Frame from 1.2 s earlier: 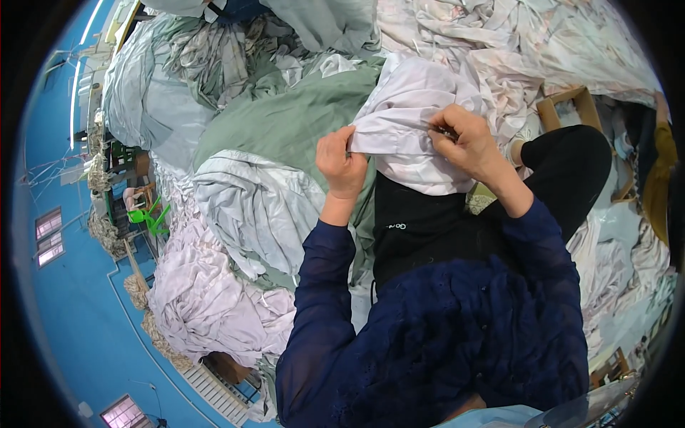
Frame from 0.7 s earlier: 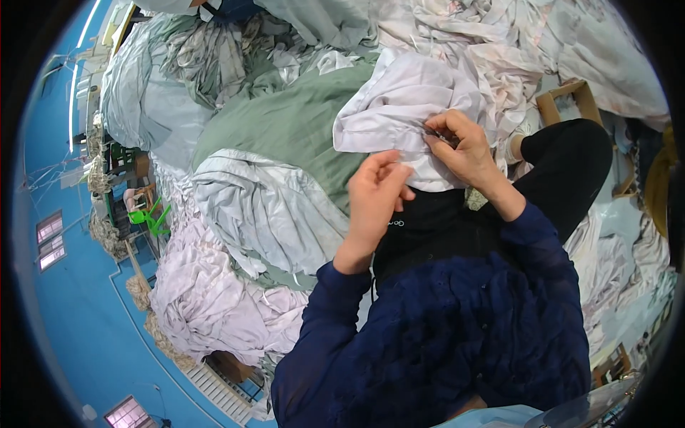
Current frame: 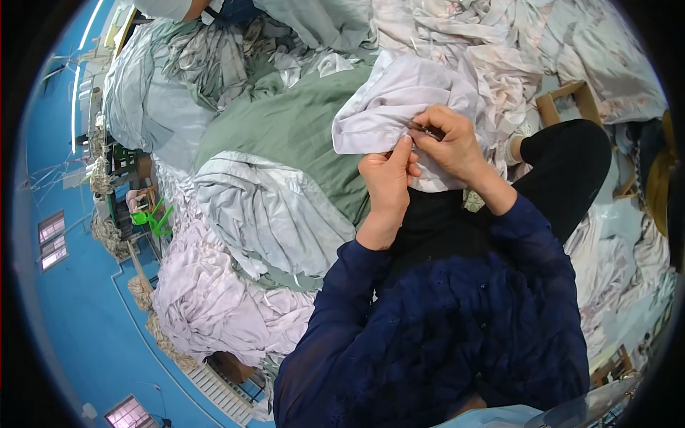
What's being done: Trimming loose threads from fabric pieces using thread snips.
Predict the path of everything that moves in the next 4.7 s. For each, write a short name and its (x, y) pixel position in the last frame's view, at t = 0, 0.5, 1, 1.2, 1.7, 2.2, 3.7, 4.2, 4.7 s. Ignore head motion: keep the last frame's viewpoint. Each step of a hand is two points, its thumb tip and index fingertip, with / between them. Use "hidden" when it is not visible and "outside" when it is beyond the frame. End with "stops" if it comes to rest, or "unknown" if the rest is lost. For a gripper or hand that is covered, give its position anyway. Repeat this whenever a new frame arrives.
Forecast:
pale lilac-white fabric piece: (407, 107) (405, 108) (406, 107) (407, 108) (406, 107) (406, 107) (607, 131) (606, 44) (590, 118)
black thread snips: (428, 131) (445, 129) (434, 141) (434, 140) (430, 140) (425, 140) hidden hidden hidden
left hand: (407, 138)/(412, 145) (408, 139)/(412, 147) (408, 142)/(412, 151) (409, 142)/(413, 151) (410, 142)/(413, 149) (412, 143)/(414, 148) (486, 123)/(488, 106) outside (246, 68)/(242, 54)
right hand: (418, 135)/(419, 127) (433, 137)/(433, 133) (437, 148)/(433, 131) stops

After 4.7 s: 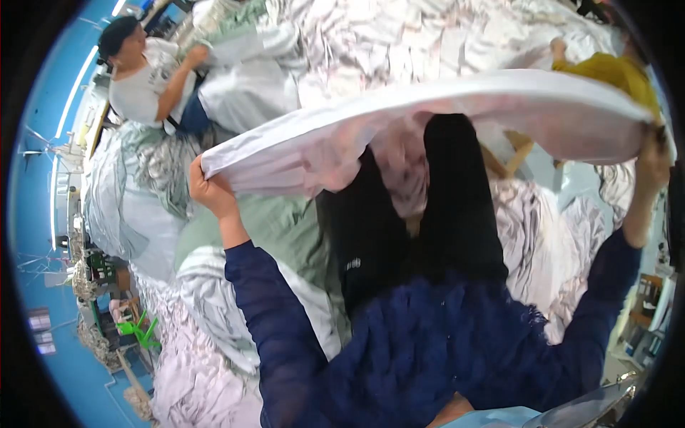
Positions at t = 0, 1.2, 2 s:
pale lilac-white fabric piece: (423, 107) (419, 147) (407, 150)
black thread snips: hidden (540, 205) (472, 171)
left hand: (212, 164)/(209, 152) (422, 168)/(421, 166) (430, 178)/(429, 175)
right hand: (649, 134)/(654, 127) (531, 203)/(534, 194) (460, 170)/(465, 171)

